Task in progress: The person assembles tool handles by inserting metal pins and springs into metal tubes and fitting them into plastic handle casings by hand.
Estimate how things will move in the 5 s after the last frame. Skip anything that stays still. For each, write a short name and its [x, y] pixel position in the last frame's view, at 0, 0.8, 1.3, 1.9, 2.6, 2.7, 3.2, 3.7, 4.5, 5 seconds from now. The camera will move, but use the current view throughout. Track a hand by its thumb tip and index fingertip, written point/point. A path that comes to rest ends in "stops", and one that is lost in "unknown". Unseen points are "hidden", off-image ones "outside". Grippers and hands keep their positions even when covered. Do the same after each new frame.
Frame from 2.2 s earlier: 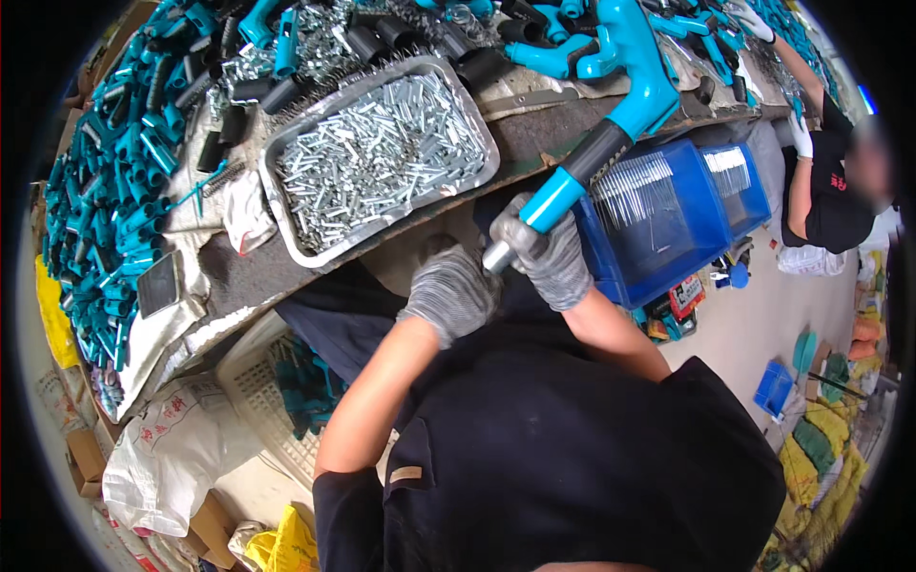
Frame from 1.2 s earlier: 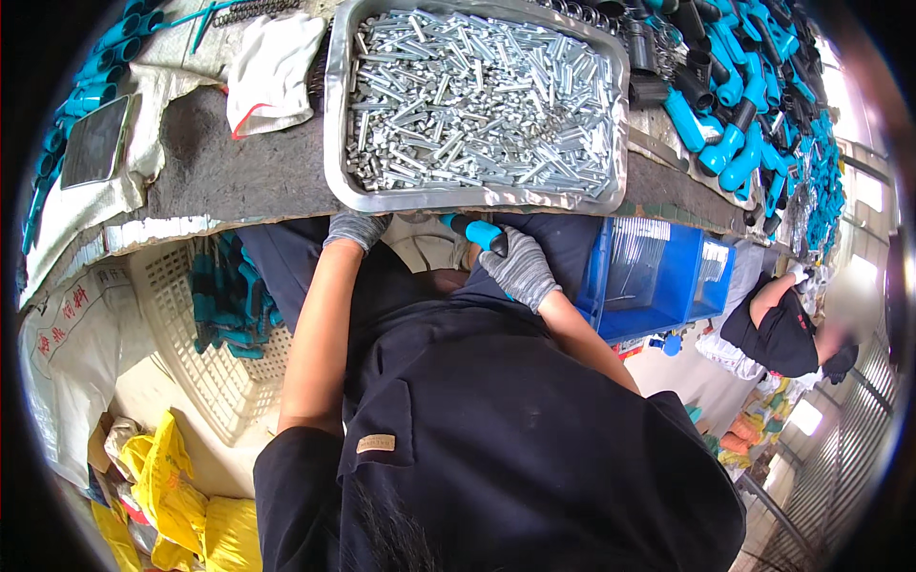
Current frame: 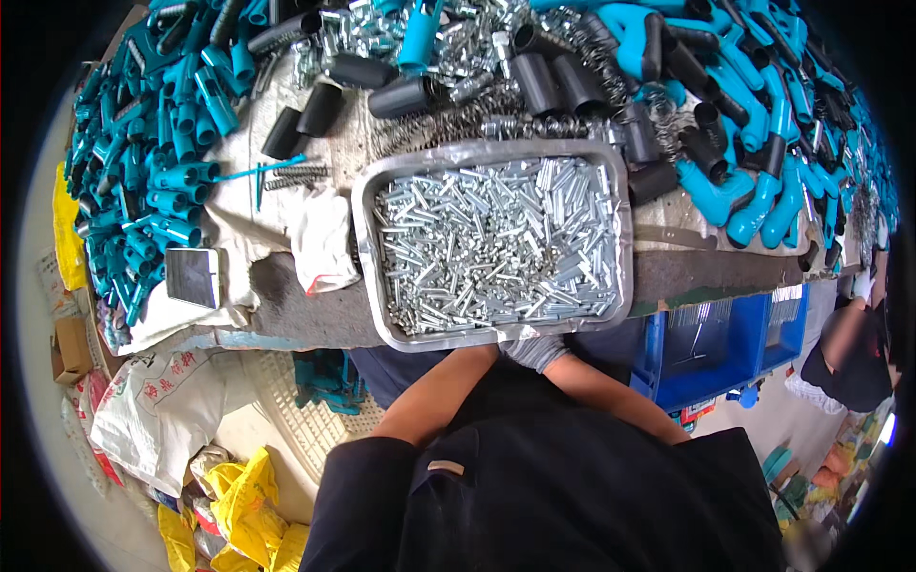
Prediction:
left hand: [535, 342]/[540, 307] [548, 354]/[535, 328] [477, 476]/[462, 442] [240, 389]/[241, 373] [388, 311]/[368, 278] [392, 314]/[373, 283] [396, 309]/[390, 290] [388, 304]/[387, 287] [396, 299]/[391, 285] [407, 297]/[404, 287]
right hand: [494, 327]/[494, 304] [498, 320]/[502, 292] [481, 305]/[477, 311] [638, 334]/[603, 328] outside outside outside outside outside outside

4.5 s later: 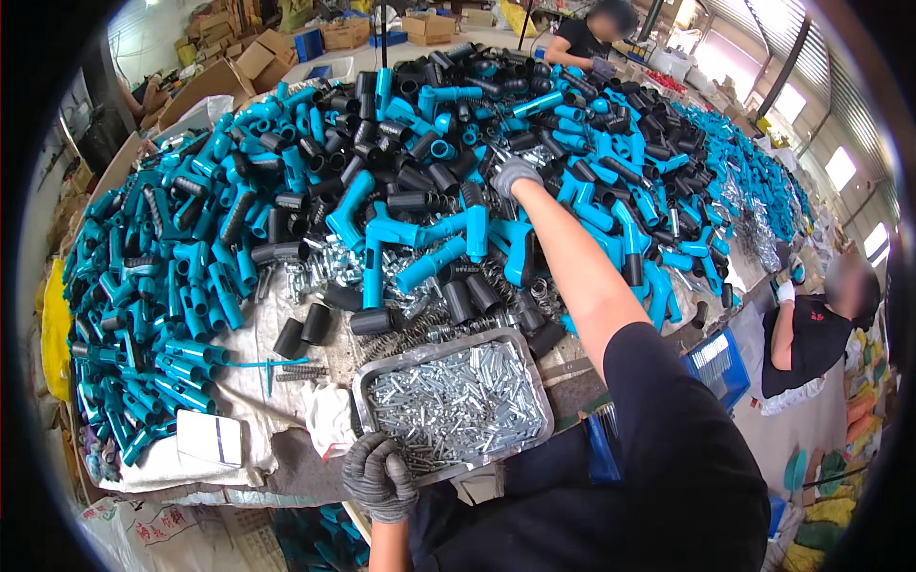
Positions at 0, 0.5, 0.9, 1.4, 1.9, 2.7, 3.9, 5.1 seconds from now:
silver metal tube: hidden hidden [486, 370] [519, 425] [491, 451] [444, 424] [540, 432] [494, 444]
long metal pin: hidden hidden hidden hidden hidden hidden [587, 417] [531, 400]
left hand: [397, 454]/[391, 446] [404, 452]/[400, 447] [451, 420]/[427, 377] [463, 459]/[455, 427] [513, 460]/[492, 433] [440, 422]/[441, 421] [559, 452]/[540, 446] [474, 457]/[481, 470]
right hand: [492, 180]/[506, 175] [514, 174]/[531, 169] [520, 391]/[509, 360] [553, 376]/[515, 380] [537, 412]/[504, 431] [612, 422]/[610, 419] [597, 426]/[576, 425] [529, 409]/[521, 400]

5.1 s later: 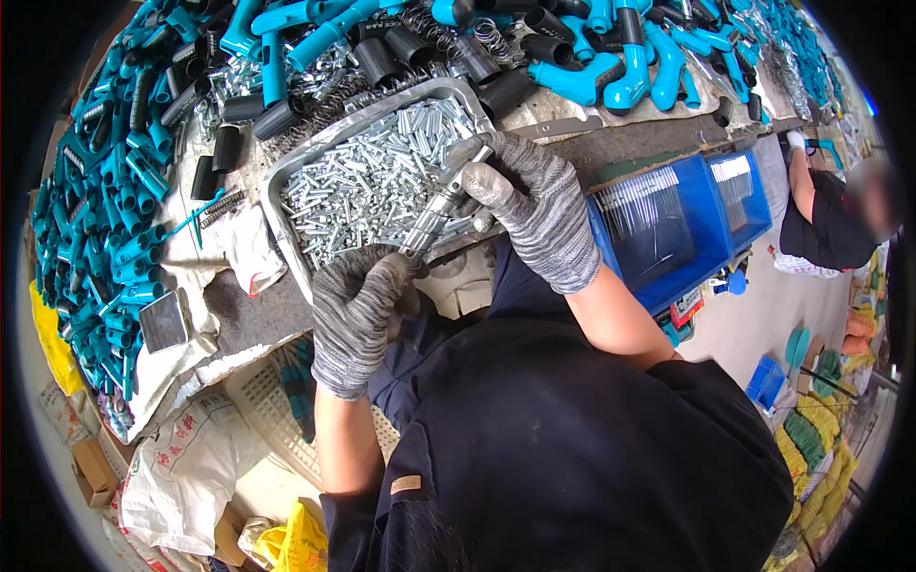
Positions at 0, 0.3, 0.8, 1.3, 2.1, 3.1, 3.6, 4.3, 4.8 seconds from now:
silver metal tube: [424, 235] [430, 237] [418, 201] [386, 195] [391, 230] [425, 249] [325, 233] [378, 201] [420, 178]
long metal pin: [472, 166] [466, 183] hidden hidden hidden hidden hidden hidden hidden
teal slotted plastic sleeve: [329, 33] [329, 33] [329, 33] [329, 33] [522, 141] [415, 256] [319, 242] [324, 226] [478, 95]
left hand: [396, 258]/[416, 276] [398, 250]/[425, 275] [401, 233]/[411, 252] [376, 217]/[390, 238] [371, 259]/[380, 285] [425, 287]/[426, 265] [329, 265]/[346, 272] [348, 256]/[311, 226] [364, 182]/[359, 177]
right hand: [467, 176]/[462, 168] [459, 200]/[452, 185] [460, 147]/[425, 155] [348, 45]/[333, 3] [552, 102]/[537, 103] [428, 223]/[406, 214] [402, 168]/[401, 153] [349, 220]/[361, 203] [516, 76]/[468, 80]

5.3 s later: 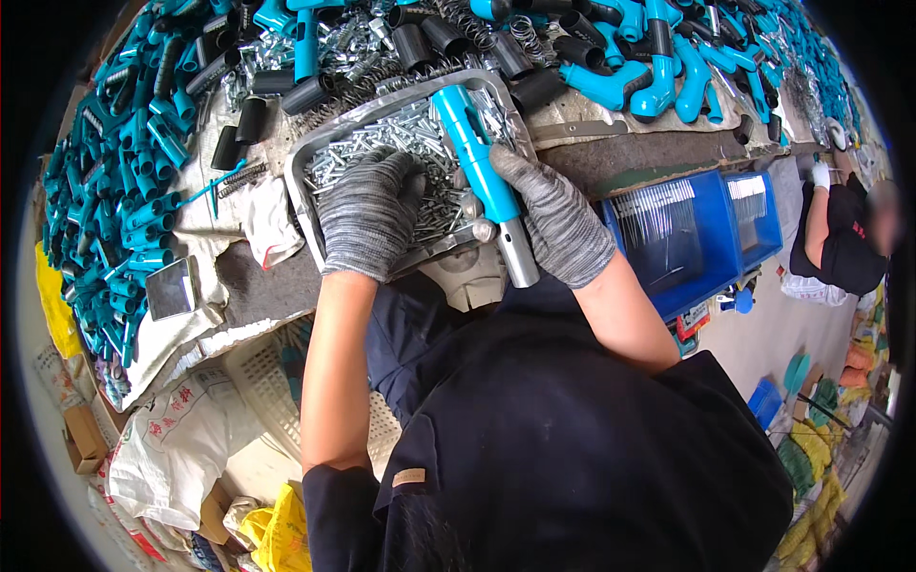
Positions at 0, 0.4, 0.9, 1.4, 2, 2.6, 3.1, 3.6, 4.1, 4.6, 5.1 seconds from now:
silver metal tube: [517, 253] [521, 263] [533, 263] [544, 262] [545, 272] [525, 217] [570, 229] [567, 253] [574, 265] [573, 286] [570, 310]
teal slotted plastic sleeve: [474, 152] [464, 174] [489, 150] [492, 160] [494, 153] [543, 104] [584, 116] [545, 144] [514, 167] [449, 284] [527, 256]
black plastic sleeve: [308, 94] [308, 94] [308, 94] [308, 94] [308, 94] [308, 94] [313, 95] [229, 54] [403, 86] [441, 216] [513, 209]
left hand: [414, 178]/[411, 169] [432, 176]/[425, 160] [442, 167]/[435, 168] [443, 170]/[424, 169] [486, 176]/[473, 172] [551, 198]/[548, 198] [304, 110]/[296, 89] [242, 40]/[212, 56] [404, 62]/[391, 74] [499, 196]/[476, 178] [523, 162]/[515, 167]
right hand: [501, 153]/[465, 171] [487, 173]/[460, 176] [499, 164]/[479, 158] [519, 146]/[474, 171] [533, 135]/[469, 169] [581, 92]/[507, 101] [615, 110]/[555, 116] [569, 142]/[523, 152] [537, 182]/[502, 191] [484, 308]/[457, 282] [554, 220]/[481, 251]

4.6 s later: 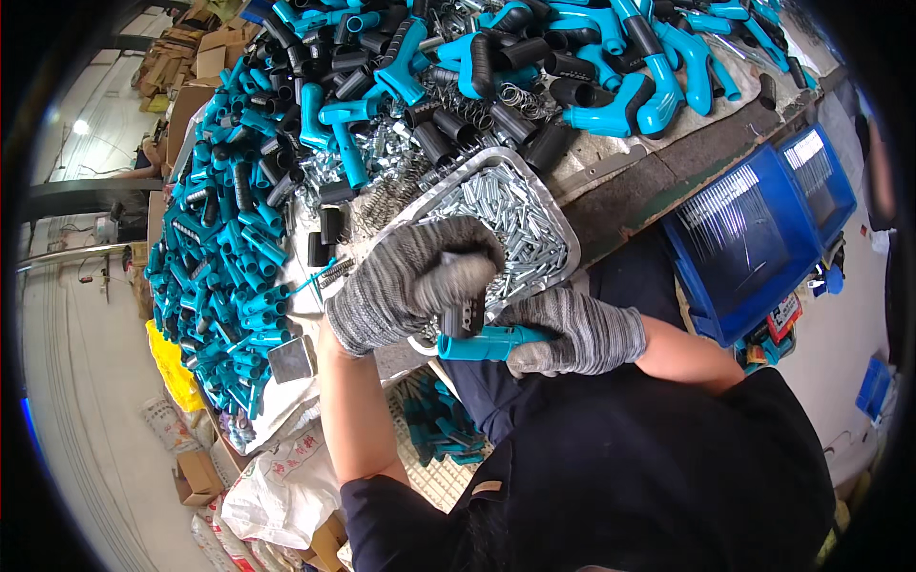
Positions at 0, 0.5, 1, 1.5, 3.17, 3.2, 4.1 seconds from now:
silver metal tube: [584, 336] [582, 357] [584, 329] [556, 325] hidden hidden hidden
teal slotted plastic sleeve: [494, 345] [542, 316] [528, 285] [500, 285] [483, 238] [486, 237] [487, 289]
black plastic sleeve: [461, 303] [512, 285] [499, 257] [469, 258] [494, 254] [497, 254] [478, 279]
teal pistol-grip handle casing: hidden hidden hidden hidden [416, 136] [418, 134] [381, 159]
left hand: [491, 284]/[491, 262] [511, 247]/[517, 245] [394, 233]/[383, 209] [303, 261]/[301, 247] [428, 171]/[382, 147] [430, 172]/[388, 153] [417, 183]/[362, 160]
right hand: [513, 364]/[502, 341] [542, 290]/[514, 316] [504, 264]/[500, 279] [469, 266]/[481, 285] [482, 290]/[512, 242] [483, 290]/[514, 240] [482, 289]/[495, 319]

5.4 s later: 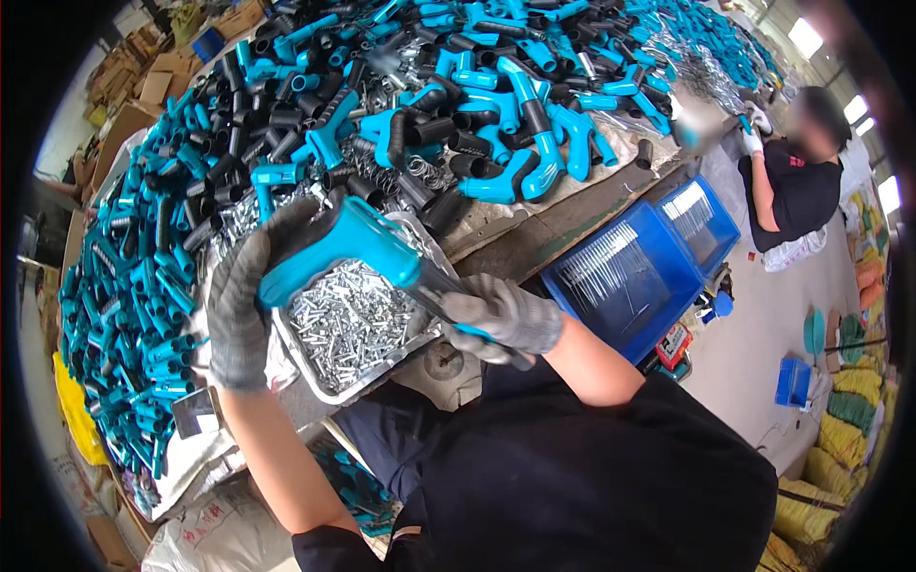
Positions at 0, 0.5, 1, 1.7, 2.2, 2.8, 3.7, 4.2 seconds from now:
silver metal tube: [515, 356] [521, 359] [483, 375] [427, 396] [421, 395] [429, 408] [398, 361] hidden
teal slotted plastic sleeve: [469, 339] [475, 332] [442, 342] [394, 356] [408, 339] [390, 329] [365, 314] [519, 217]
black plastic sleeve: [441, 293] [436, 297] [418, 343] [361, 301] [393, 274] [413, 287] [321, 262] [515, 165]
teal pistol-grip handle casing: [348, 240] [351, 256] [330, 309] [321, 229] [379, 206] [406, 200] [282, 202] [503, 98]
flat metal blade: [491, 230] [491, 230] [491, 230] [491, 230] [471, 237] [414, 330] [464, 242] hidden
left hand: [250, 228]/[311, 217] [293, 211]/[344, 201] [321, 230]/[369, 220] [344, 310]/[375, 285] [381, 300]/[420, 302] [441, 337]/[406, 294] [330, 284]/[359, 286] [389, 182]/[381, 181]
right hand: [468, 308]/[439, 340] [448, 317]/[436, 341] [425, 370]/[428, 383] [483, 247]/[485, 234] [495, 269]/[492, 276] [441, 332]/[458, 342] [474, 245]/[488, 225] [490, 231]/[491, 234]

